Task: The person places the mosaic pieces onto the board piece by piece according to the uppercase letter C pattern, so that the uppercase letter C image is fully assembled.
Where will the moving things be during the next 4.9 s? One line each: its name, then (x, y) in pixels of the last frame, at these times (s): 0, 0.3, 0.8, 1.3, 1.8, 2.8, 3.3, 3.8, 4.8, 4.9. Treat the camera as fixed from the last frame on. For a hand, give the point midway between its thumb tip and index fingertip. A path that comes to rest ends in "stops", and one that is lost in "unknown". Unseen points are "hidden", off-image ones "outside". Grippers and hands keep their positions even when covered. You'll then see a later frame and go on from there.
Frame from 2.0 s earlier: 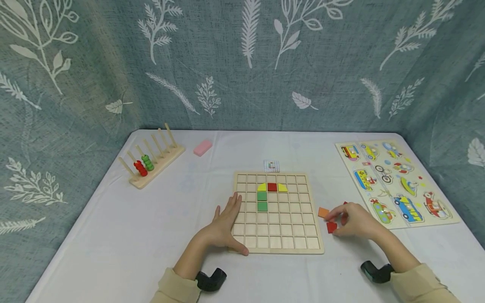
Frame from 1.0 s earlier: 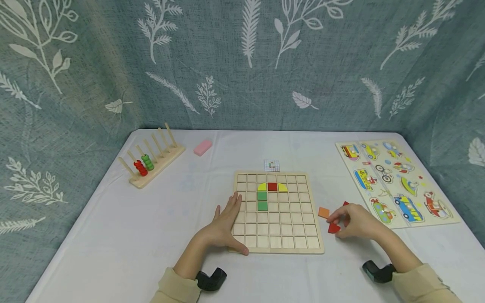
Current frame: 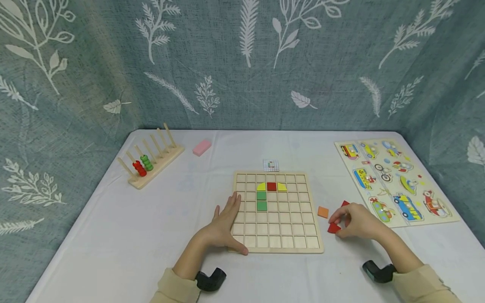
red quarter-circle mosaic tile: (333, 228) (332, 226) (326, 224) (318, 223) (307, 221) (284, 221) (277, 221) (269, 218) (264, 216) (263, 216)
right hand: (319, 227) (319, 225) (314, 223) (306, 222) (296, 221) (274, 220) (266, 221) (260, 218) (255, 216) (254, 216)

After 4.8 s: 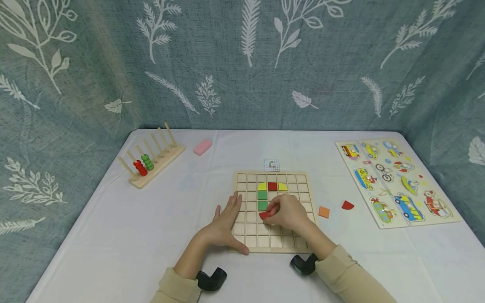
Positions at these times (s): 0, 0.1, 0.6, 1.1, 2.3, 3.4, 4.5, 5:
right hand: (256, 216) (255, 215) (254, 215) (255, 214) (288, 210) (310, 209) (313, 212) (313, 213)

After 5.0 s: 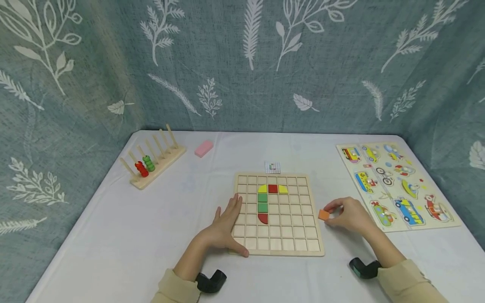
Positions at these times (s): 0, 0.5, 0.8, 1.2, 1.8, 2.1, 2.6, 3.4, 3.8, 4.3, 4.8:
orange square mosaic tile: (324, 215) (325, 215) (324, 213) (323, 214) (311, 213) (305, 214) (294, 215) (281, 217) (278, 218) stops
right hand: (313, 215) (314, 214) (314, 212) (312, 212) (301, 212) (295, 213) (285, 214) (272, 216) (269, 218) stops

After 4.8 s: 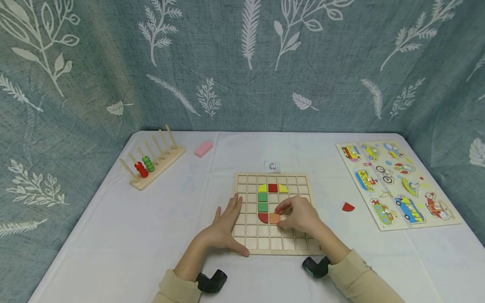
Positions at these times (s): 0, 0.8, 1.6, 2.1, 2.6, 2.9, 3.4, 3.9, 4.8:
right hand: (266, 218) (267, 214) (282, 207) (300, 204) (313, 202) (319, 203) (328, 204) (332, 204) (332, 206)

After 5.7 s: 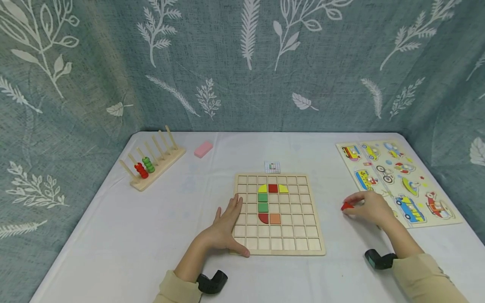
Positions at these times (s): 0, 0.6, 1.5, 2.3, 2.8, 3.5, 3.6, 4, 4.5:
red quarter-circle mosaic tile: (347, 205) (342, 207) (327, 210) (312, 212) (302, 214) (291, 216) (290, 217) stops
right hand: (331, 206) (326, 206) (312, 209) (297, 211) (287, 213) (277, 216) (276, 216) stops

